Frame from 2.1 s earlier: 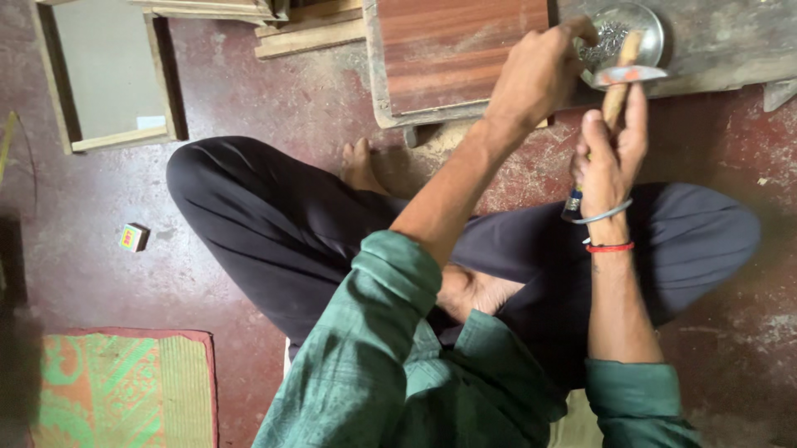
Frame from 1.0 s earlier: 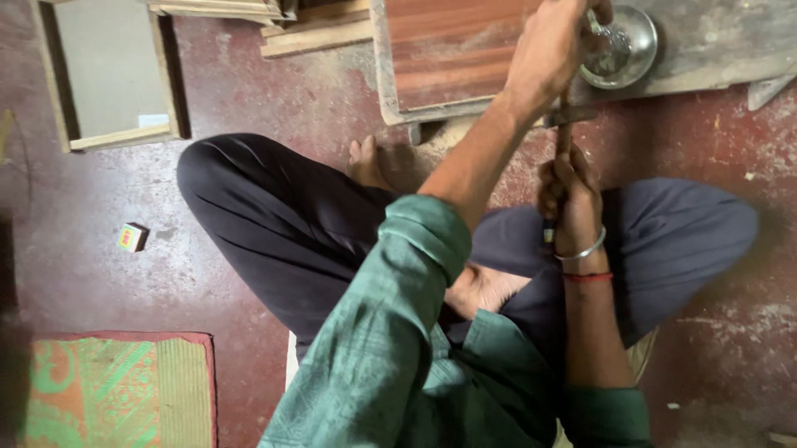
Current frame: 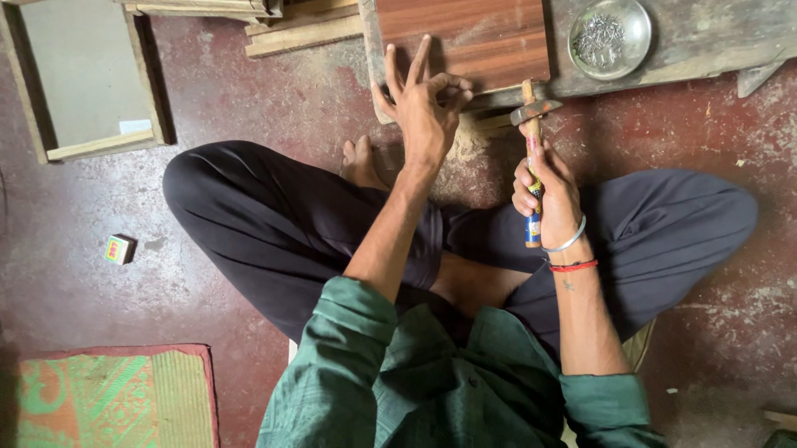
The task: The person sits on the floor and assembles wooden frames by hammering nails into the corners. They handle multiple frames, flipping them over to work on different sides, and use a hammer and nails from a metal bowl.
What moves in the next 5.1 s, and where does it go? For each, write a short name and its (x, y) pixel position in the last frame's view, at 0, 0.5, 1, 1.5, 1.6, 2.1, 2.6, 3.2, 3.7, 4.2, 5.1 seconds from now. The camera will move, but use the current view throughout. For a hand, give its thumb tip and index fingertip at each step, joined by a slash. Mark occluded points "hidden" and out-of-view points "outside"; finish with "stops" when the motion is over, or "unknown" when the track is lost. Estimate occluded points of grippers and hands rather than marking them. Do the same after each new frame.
small hammer with wooden handle: (533, 152) (533, 147) (528, 148) (516, 110) (511, 106) (484, 106) (511, 94) (495, 101) (485, 104) (499, 102) (525, 92)
left hand: (469, 95)/(462, 90) (472, 94)/(461, 90) (474, 94)/(463, 89) (475, 93)/(462, 88) (474, 93)/(461, 88) (471, 93)/(459, 88) (471, 95)/(459, 89) (467, 95)/(458, 87) (468, 96)/(458, 87) (441, 96)/(449, 82) (443, 96)/(442, 90)
right hand: (539, 148)/(522, 128) (538, 146)/(522, 125) (530, 145)/(517, 127) (508, 123)/(523, 85) (499, 116)/(515, 76) (483, 112)/(495, 73) (498, 110)/(513, 72) (488, 115)/(499, 76) (486, 112)/(501, 77) (497, 115)/(512, 81) (502, 113)/(531, 84)

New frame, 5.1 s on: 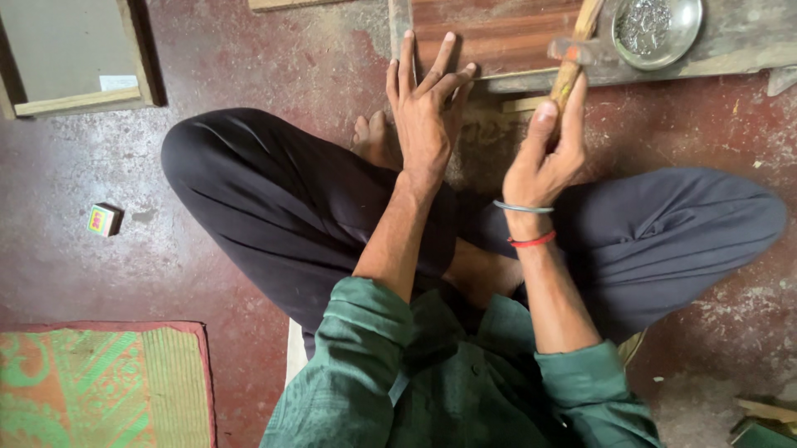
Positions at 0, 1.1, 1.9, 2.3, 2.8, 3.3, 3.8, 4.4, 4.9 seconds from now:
small hammer with wooden handle: (562, 87) (567, 66) (535, 82) (540, 80) (534, 76) (511, 93) (522, 80) (539, 82) (518, 99)
right hand: (535, 108)/(568, 79) (556, 86)/(565, 53) (531, 98)/(550, 65) (533, 100)/(550, 66) (524, 98)/(538, 60) (513, 98)/(526, 65) (523, 100)/(538, 66) (531, 101)/(550, 63) (512, 105)/(527, 70)

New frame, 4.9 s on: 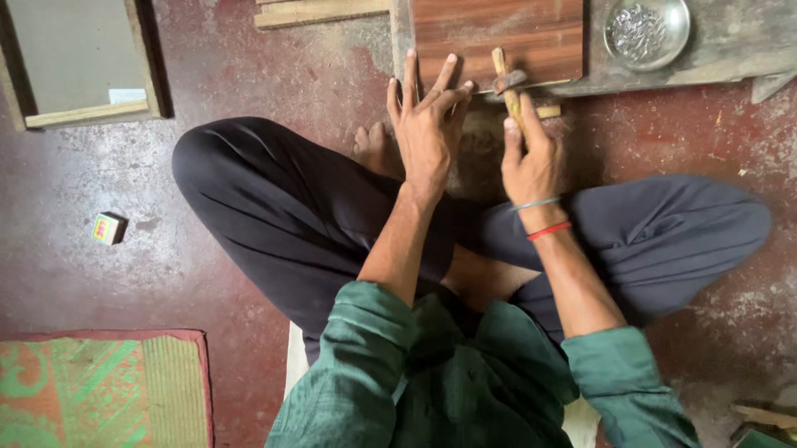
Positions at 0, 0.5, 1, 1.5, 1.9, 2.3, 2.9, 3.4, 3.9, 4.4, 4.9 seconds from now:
small hammer with wooden handle: (514, 109) (512, 110) (522, 106) (532, 92) (526, 79) (592, 176) (585, 211) (612, 244) (584, 190) (562, 146) (578, 133)
frame with reddish-brown wood-grain panel: (496, 30) (496, 30) (496, 30) (496, 30) (496, 30) (496, 30) (496, 30) (496, 30) (496, 30) (496, 30) outside
left hand: (467, 95)/(466, 92) (467, 100)/(463, 96) (473, 96)/(466, 94) (468, 93)/(460, 96) (467, 90)/(459, 91) (460, 108)/(446, 76) (412, 200)/(432, 197) (527, 239)/(497, 242) (503, 234)/(483, 240) (489, 192)/(481, 179) (493, 101)/(523, 64)
right hand: (508, 115)/(522, 82) (510, 122)/(522, 91) (517, 115)/(532, 81) (526, 108)/(538, 73) (524, 104)/(533, 75) (604, 156)/(581, 135) (595, 201)/(585, 174) (628, 235)/(611, 209) (583, 171)/(585, 173) (555, 147)/(564, 138) (626, 22)/(636, 15)

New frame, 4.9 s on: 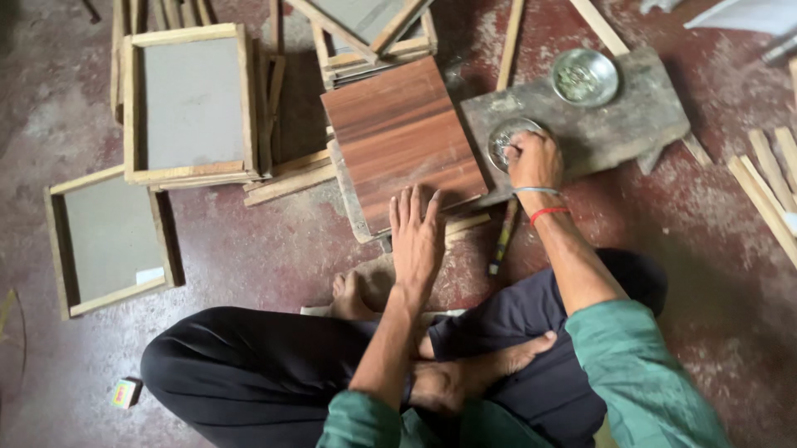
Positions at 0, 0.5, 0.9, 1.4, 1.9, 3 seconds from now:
frame with reddish-brown wood-grain panel: (403, 143) (397, 133) (396, 132) (398, 137) (400, 147) (400, 160)
small metal nail: hidden (523, 140) (529, 135) (496, 169) (463, 202) (462, 226)
left hand: (421, 226)/(434, 196) (411, 207)/(418, 191) (410, 212)/(414, 194) (415, 214)/(412, 198) (356, 216)/(338, 205) (422, 232)/(419, 235)
right hand: (509, 147)/(513, 142) (527, 138)/(529, 135) (529, 143)/(534, 131) (487, 167)/(485, 161) (462, 199)/(463, 196) (462, 224)/(461, 221)

